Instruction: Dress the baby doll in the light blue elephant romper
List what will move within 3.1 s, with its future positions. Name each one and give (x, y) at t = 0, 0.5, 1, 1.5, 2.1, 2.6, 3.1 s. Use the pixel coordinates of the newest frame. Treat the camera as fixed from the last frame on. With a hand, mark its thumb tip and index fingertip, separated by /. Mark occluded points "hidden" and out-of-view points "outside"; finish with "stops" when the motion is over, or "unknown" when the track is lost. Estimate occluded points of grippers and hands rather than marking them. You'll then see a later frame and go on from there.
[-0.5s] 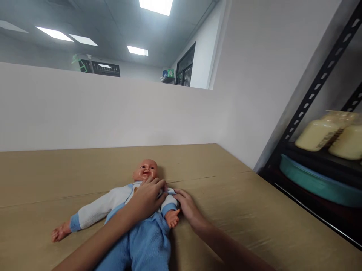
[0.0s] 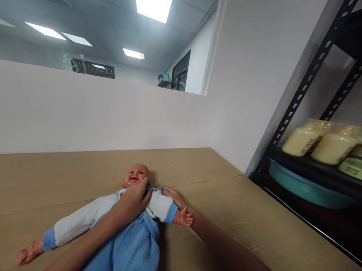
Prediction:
left hand: (150, 190)/(150, 193) (148, 185)/(145, 186) (144, 184)/(141, 181) (109, 214)/(108, 221) (105, 221)/(109, 219) (103, 223)/(105, 223) (165, 205)/(167, 190)

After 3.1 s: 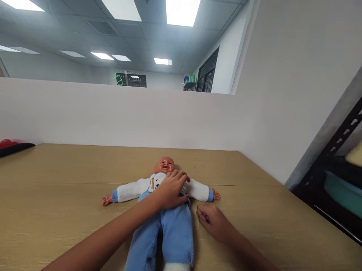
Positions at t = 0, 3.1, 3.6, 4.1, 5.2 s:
baby doll in light blue elephant romper: (162, 200) (146, 189) (150, 188) (154, 192) (166, 196)
right hand: (202, 218)/(204, 222) (154, 201)/(162, 197) (165, 187)/(168, 191) (170, 185)/(177, 178) (176, 179)/(179, 179)

